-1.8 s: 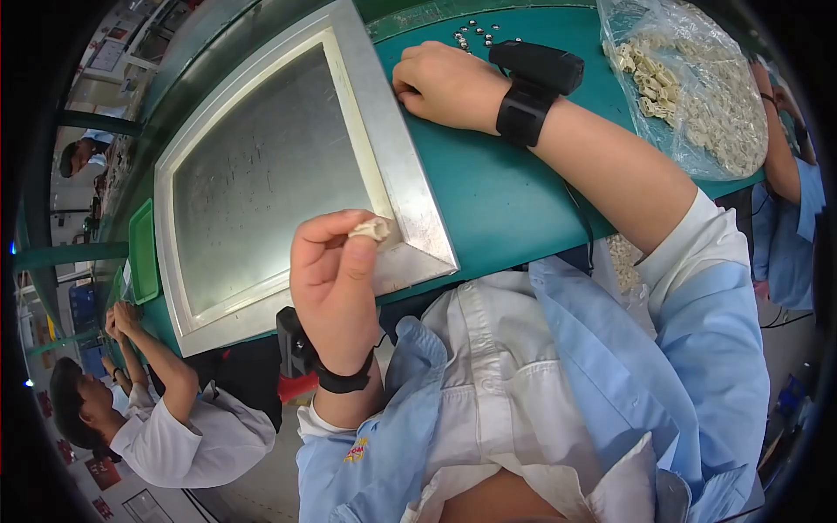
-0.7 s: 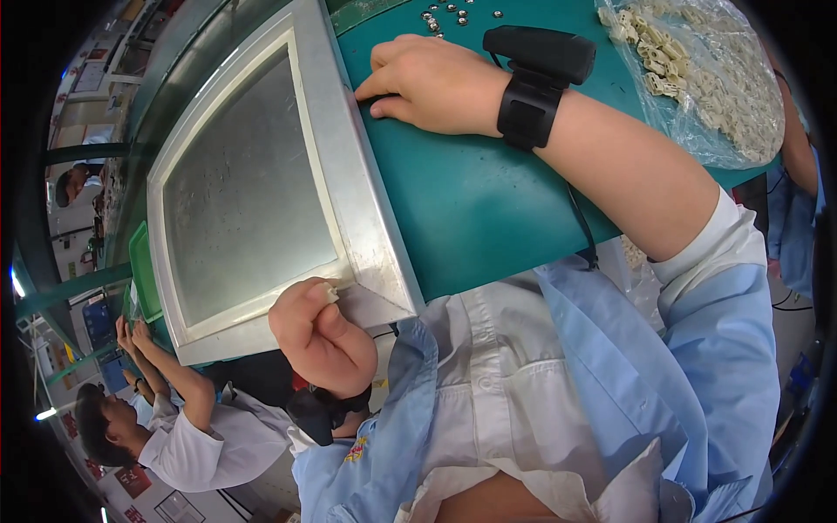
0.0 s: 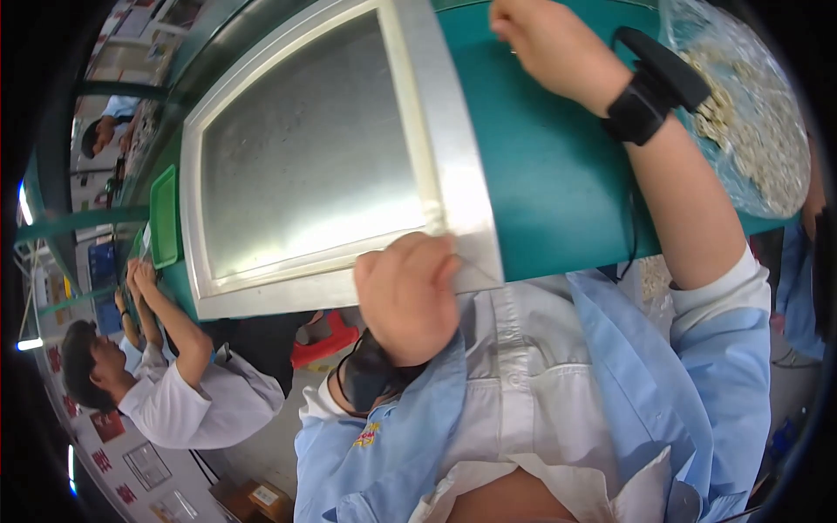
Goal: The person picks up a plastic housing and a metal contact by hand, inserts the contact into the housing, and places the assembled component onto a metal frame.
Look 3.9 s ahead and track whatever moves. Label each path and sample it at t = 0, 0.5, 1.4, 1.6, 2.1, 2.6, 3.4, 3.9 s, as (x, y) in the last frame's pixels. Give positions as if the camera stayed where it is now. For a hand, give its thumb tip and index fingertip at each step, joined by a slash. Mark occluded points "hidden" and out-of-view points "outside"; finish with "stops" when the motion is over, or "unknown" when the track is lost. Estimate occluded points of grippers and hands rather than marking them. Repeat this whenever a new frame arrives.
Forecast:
rectangular metal frame: (320, 157) (321, 176) (316, 179) (318, 176) (314, 174) stops
cream plastic housing: hidden hidden hidden (458, 258) (456, 234) (455, 249) (345, 134) (434, 115)
left hand: (448, 258)/(445, 241) (510, 255)/(504, 230) (483, 268)/(478, 248) (456, 270)/(446, 253) (444, 229)/(456, 215) (448, 245)/(458, 231) (314, 139)/(335, 99) (418, 111)/(436, 103)
right hand: (504, 30)/(509, 26) (464, 54)/(464, 49) (432, 110)/(431, 102) (453, 62)/(453, 54) (470, 83)/(475, 77) (471, 94)/(474, 88) (470, 82)/(463, 74) (472, 91)/(461, 90)

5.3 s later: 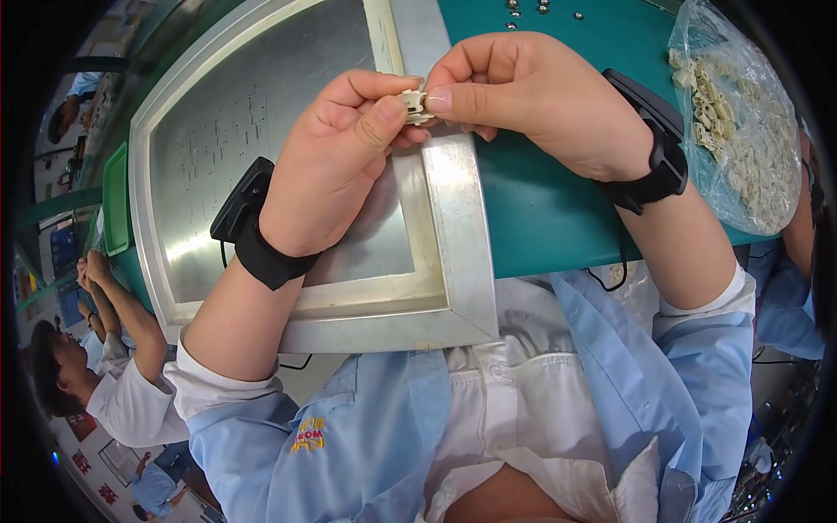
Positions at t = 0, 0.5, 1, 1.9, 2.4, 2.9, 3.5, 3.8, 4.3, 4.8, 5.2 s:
cream plastic housing: (415, 107) (399, 97) (396, 93) (393, 107) (410, 108) stops
cream plastic housing: hidden hidden hidden hidden hidden hidden (580, 243) (544, 245) (481, 250) (476, 255) (472, 253)
left hand: (389, 101)/(415, 89) (370, 95)/(396, 75) (375, 95)/(398, 49) (399, 114)/(395, 68) (467, 310)/(489, 265) (508, 298)/(525, 265) (512, 298)/(511, 251) (459, 287)/(463, 240) (459, 261)/(472, 226) (457, 266)/(472, 233) (451, 263)/(467, 229)
right hand: (430, 102)/(434, 106) (412, 89)/(412, 93) (439, 72)/(431, 48) (475, 21)/(483, 31) outside (702, 122)/(705, 106) (590, 251)/(586, 226) (505, 345)/(482, 326) (589, 14)/(589, 4) (601, 11)/(599, 8) (594, 12)/(597, 10)

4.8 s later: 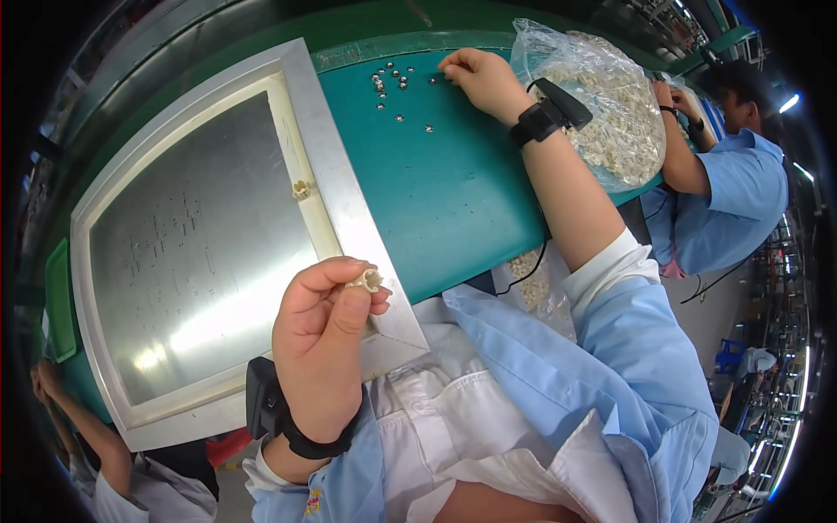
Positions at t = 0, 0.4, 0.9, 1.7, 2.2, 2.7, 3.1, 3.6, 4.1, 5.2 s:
cream plastic housing: (366, 281) (362, 281) (362, 281) (363, 279) (339, 275) (340, 281) (333, 279) (322, 284) (317, 287) hidden
small metal contact: (433, 80) hidden hidden hidden (394, 193) (344, 271) (335, 277) (323, 286) hidden hidden
left hand: (353, 293)/(359, 267) (348, 291)/(354, 265) (345, 291)/(354, 263) (344, 287)/(355, 262) (312, 275)/(332, 247) (313, 280)/(330, 256) (316, 286)/(316, 260) (287, 283)/(312, 256) (281, 286)/(305, 258) (361, 284)/(364, 263)
right hand: (443, 71)/(442, 68) (437, 73)/(440, 70) (449, 82)/(430, 74) (438, 95)/(429, 90) (404, 183)/(382, 171) (356, 277)/(343, 256) (349, 277)/(341, 257) (344, 286)/(340, 263) (346, 302)/(330, 266) (366, 247)/(337, 266)

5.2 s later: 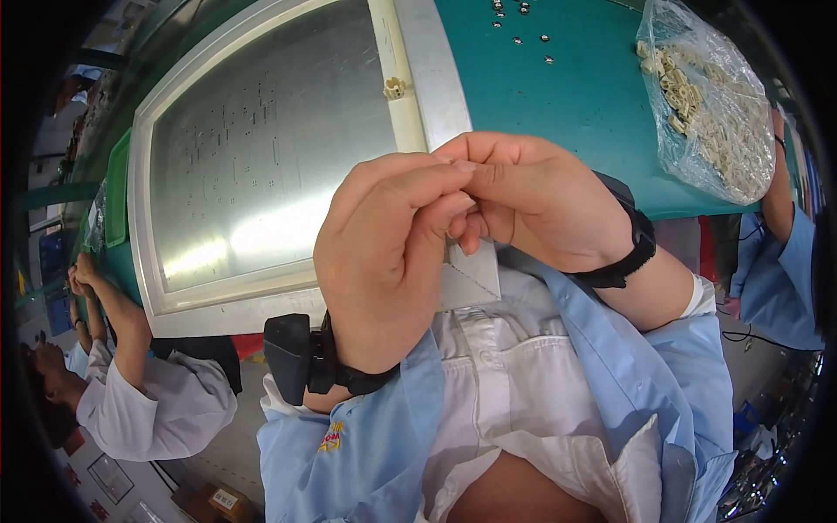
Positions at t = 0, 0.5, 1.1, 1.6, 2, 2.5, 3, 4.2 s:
cream plastic housing: hidden hidden (405, 176) (424, 174) (431, 196) (418, 188) (418, 184) (385, 120)
left hand: (449, 198)/(460, 174) (441, 192)/(445, 165) (365, 155)/(399, 148) (377, 164)/(417, 152) (408, 177)/(426, 170) (383, 170)/(419, 162) (367, 163)/(408, 141) (402, 223)/(406, 195)
right hand: (465, 158)/(425, 172) (450, 158)/(408, 163) (464, 175)/(438, 155) (458, 180)/(441, 152) (455, 194)/(453, 177) (446, 201)/(433, 167) (432, 190)/(405, 150) (696, 105)/(703, 100)

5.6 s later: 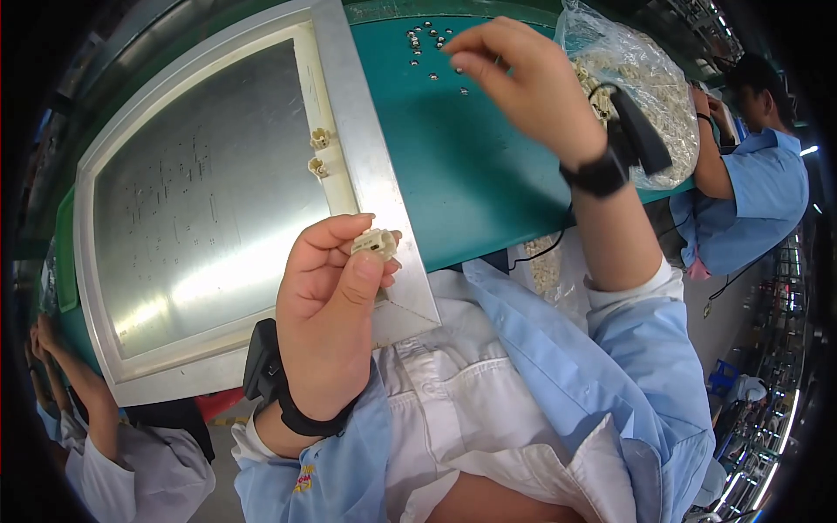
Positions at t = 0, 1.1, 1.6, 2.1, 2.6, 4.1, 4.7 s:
cream plastic housing: (374, 245) (367, 253) (368, 252) (361, 247) (364, 250) (358, 260) (362, 270)
small metal contact: (459, 69) hidden (473, 70) (409, 210) (375, 240) hidden hidden
left hand: (370, 260)/(366, 220) (356, 267)/(359, 227) (359, 267)/(359, 224) (343, 257)/(355, 220) (357, 255)/(357, 222) (317, 229)/(360, 248) (327, 237)/(364, 260)
right hand: (457, 79)/(455, 60) (471, 64)/(474, 57) (480, 71)/(475, 63) (426, 203)/(408, 187) (388, 247)/(372, 231) (372, 251)/(373, 240) (379, 263)/(357, 252)

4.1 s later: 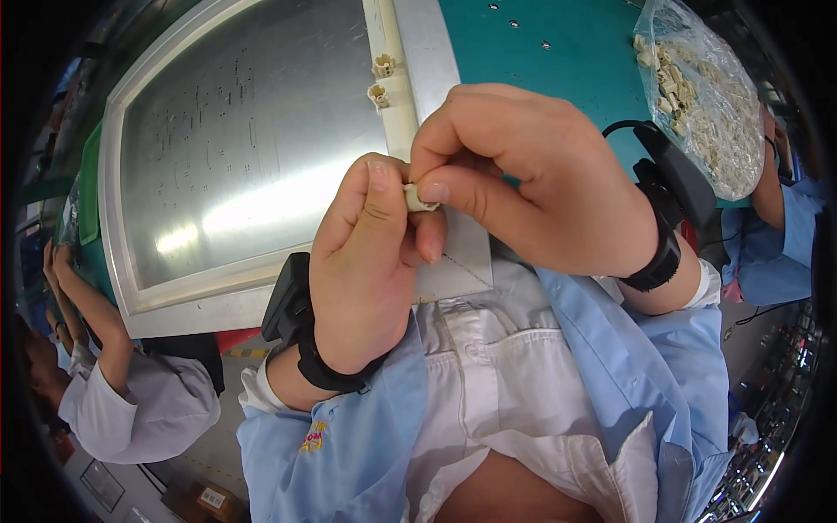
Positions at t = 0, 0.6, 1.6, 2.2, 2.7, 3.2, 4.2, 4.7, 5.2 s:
cream plastic housing: (420, 197) (422, 209) (401, 113) (389, 131) stops
cream plastic housing: hidden hidden hidden hidden hidden hidden (487, 162) (434, 183) (436, 194)
left hand: (374, 155)/(421, 184) (385, 166)/(425, 199) (265, 203)/(306, 155) (339, 184)/(370, 162) (363, 188)/(393, 173) (371, 197)/(393, 181) (441, 215)/(446, 169) (420, 216)/(429, 156) (432, 226)/(421, 174)
right hand: (439, 189)/(441, 176) (443, 205)/(421, 187) (411, 131)/(405, 96) (550, 25)/(554, 8) (555, 46)/(560, 42) (600, 22)/(600, 17) (509, 186)/(495, 132) (475, 200)/(470, 148) (562, 50)/(566, 44)

